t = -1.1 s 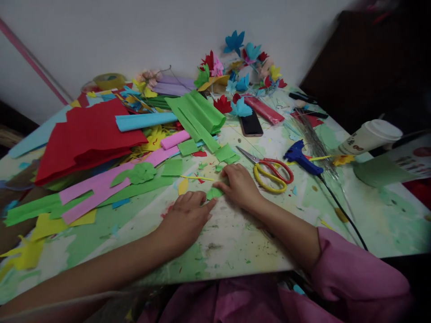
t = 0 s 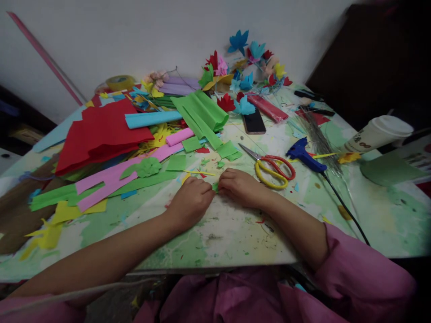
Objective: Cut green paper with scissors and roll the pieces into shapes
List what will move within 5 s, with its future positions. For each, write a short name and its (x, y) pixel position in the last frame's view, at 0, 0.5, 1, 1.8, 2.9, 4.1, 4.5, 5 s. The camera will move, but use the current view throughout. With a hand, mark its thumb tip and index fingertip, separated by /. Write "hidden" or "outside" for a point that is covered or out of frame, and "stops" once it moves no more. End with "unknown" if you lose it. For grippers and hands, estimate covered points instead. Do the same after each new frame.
left hand: (214, 195)/(209, 199) (214, 211)/(214, 200) (210, 204)/(214, 201) (209, 202)/(213, 200) (211, 201)/(214, 200) (211, 193)/(208, 194) (212, 194)/(208, 199) (208, 194)/(211, 192)
right hand: (220, 191)/(220, 193) (219, 187)/(221, 189) (216, 184)/(220, 184) (218, 184)/(220, 185) (218, 184)/(220, 180) (213, 188)/(217, 187) (211, 193)/(216, 195) (217, 191)/(215, 193)

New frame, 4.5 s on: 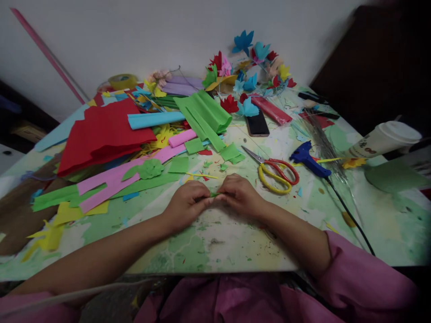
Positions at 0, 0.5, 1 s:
right hand: (215, 198)/(219, 200) (220, 196)/(218, 197) (223, 194)/(216, 191)

